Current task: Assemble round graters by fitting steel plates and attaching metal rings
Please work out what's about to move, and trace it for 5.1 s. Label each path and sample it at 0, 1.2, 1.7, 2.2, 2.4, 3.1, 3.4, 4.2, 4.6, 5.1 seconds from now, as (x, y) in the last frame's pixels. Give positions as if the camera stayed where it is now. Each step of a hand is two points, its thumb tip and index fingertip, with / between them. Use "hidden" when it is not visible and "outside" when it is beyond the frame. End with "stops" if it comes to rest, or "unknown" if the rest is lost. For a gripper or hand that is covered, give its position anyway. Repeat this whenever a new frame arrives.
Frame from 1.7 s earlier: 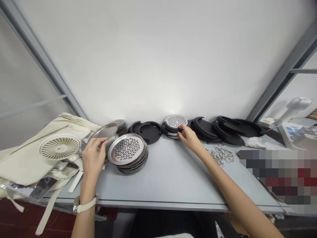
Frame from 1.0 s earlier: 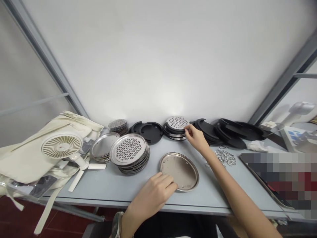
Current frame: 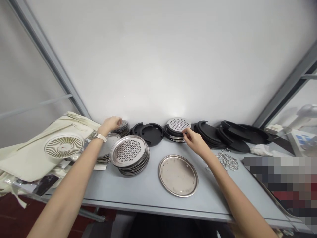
small perforated steel disc: (123, 124) (120, 124) (124, 116) (180, 160) (179, 171) (179, 171) (178, 172) stops
left hand: (119, 127)/(121, 125) (119, 126)/(120, 127) (125, 109)/(126, 111) (172, 140)/(173, 143) (177, 152)/(178, 154) (163, 165)/(166, 165) (160, 173)/(159, 169) (160, 176)/(160, 174) (160, 176)/(160, 174) (160, 177)/(160, 171)
right hand: (184, 135)/(182, 134) (184, 135)/(182, 134) (183, 136)/(181, 134) (188, 128)/(177, 142) (187, 136)/(178, 154) (185, 166)/(192, 167) (185, 167)/(196, 169) (182, 167)/(189, 167) (182, 171)/(190, 171) (183, 160)/(187, 165)

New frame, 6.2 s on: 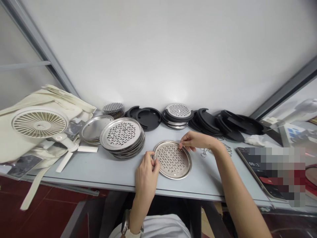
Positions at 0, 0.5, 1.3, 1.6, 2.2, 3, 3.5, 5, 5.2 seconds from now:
perforated steel lid: (120, 134) (120, 134) (120, 134) (119, 133) (174, 141) (174, 160) (173, 156) stops
left hand: (156, 160)/(155, 156) (138, 154)/(139, 151) (132, 145)/(136, 144) (128, 143)/(132, 141) (148, 161)/(146, 159) (164, 175)/(163, 179) (165, 176)/(164, 175) (174, 174)/(179, 165) (177, 179)/(184, 169)
right hand: (180, 146)/(182, 151) (180, 143)/(181, 147) (178, 144)/(182, 147) (177, 143)/(182, 147) (178, 138)/(170, 130) (179, 147)/(180, 145) (178, 145)/(179, 142) (181, 148)/(182, 143) (181, 148)/(184, 145)

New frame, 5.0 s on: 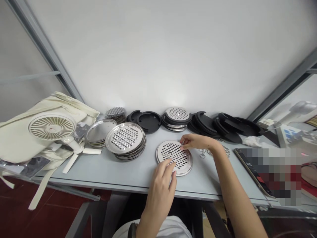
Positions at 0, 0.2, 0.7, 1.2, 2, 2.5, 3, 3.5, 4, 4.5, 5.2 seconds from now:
perforated steel lid: (174, 157) (174, 157) (174, 158) (174, 158) (174, 157) (172, 157) (169, 154) (164, 151) (170, 160) stops
round black plastic holder: (207, 122) (207, 122) (207, 122) (207, 122) (207, 122) (207, 122) (207, 122) (207, 122) (207, 122) (206, 121) (199, 117)
left hand: (173, 174)/(178, 165) (176, 178)/(183, 169) (174, 180)/(184, 172) (173, 179)/(184, 172) (162, 164)/(156, 153) (163, 162)/(159, 156) (160, 161)/(157, 155) (158, 158)/(155, 152) (163, 162)/(160, 157) (161, 161)/(159, 159) (155, 162)/(156, 154)
right hand: (181, 149)/(181, 145) (181, 150)/(184, 147) (182, 151)/(186, 149) (182, 150)/(189, 152) (181, 147)/(181, 146) (178, 143)/(178, 145) (174, 142)/(171, 142) (177, 150)/(168, 148) (173, 143)/(176, 147) (193, 121)/(203, 117) (196, 118)/(200, 120)

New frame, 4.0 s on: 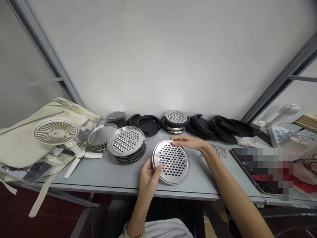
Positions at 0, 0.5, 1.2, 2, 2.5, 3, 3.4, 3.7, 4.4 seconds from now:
perforated steel lid: (170, 161) (169, 161) (171, 163) (169, 156) (195, 154) (188, 158) (180, 160) (179, 160) (173, 160)
round black plastic holder: (204, 125) (202, 123) (196, 119) (177, 144) (165, 159) (164, 161) (165, 165) (165, 165) (167, 163)
left hand: (164, 163)/(161, 159) (162, 162)/(160, 160) (156, 163)/(157, 156) (158, 160)/(158, 156) (171, 166)/(168, 163) (156, 162)/(154, 153) (156, 162)/(154, 152) (155, 161)/(154, 153) (153, 162)/(156, 154)
right hand: (172, 144)/(176, 148) (191, 124)/(200, 119) (193, 121)/(198, 123) (182, 176)/(178, 153) (208, 152)/(200, 150) (200, 156)/(196, 151) (189, 166)/(190, 150) (190, 175)/(189, 152) (181, 176)/(186, 162)

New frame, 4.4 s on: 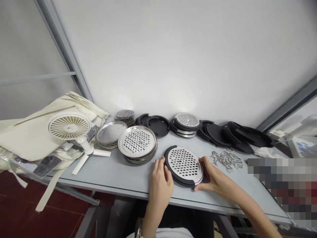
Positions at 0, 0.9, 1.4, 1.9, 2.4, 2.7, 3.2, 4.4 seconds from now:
left hand: (165, 167)/(167, 158) (168, 169)/(166, 157) (101, 144)/(104, 144) (121, 143)/(116, 142) (120, 142)/(117, 143) (114, 152)/(111, 153) (180, 177)/(184, 176) (180, 183)/(186, 183)
right hand: (194, 184)/(200, 169) (200, 176)/(201, 161) (201, 175)/(201, 161) (202, 175)/(201, 161) (202, 182)/(201, 167) (212, 169)/(209, 167) (236, 158)/(234, 156) (240, 152)/(242, 155)

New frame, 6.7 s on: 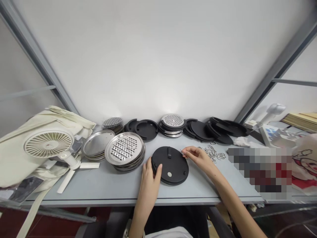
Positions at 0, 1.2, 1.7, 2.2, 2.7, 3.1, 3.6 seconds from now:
small metal ring hook: (182, 153) (182, 154) (175, 156) (174, 161) (173, 162) (171, 160) (178, 153)
right hand: (183, 151)/(183, 154) (182, 150)/(184, 154) (180, 153)/(179, 157) (175, 162)/(172, 161) (175, 163)/(174, 165) (176, 162)/(171, 161) (181, 155)/(183, 162)

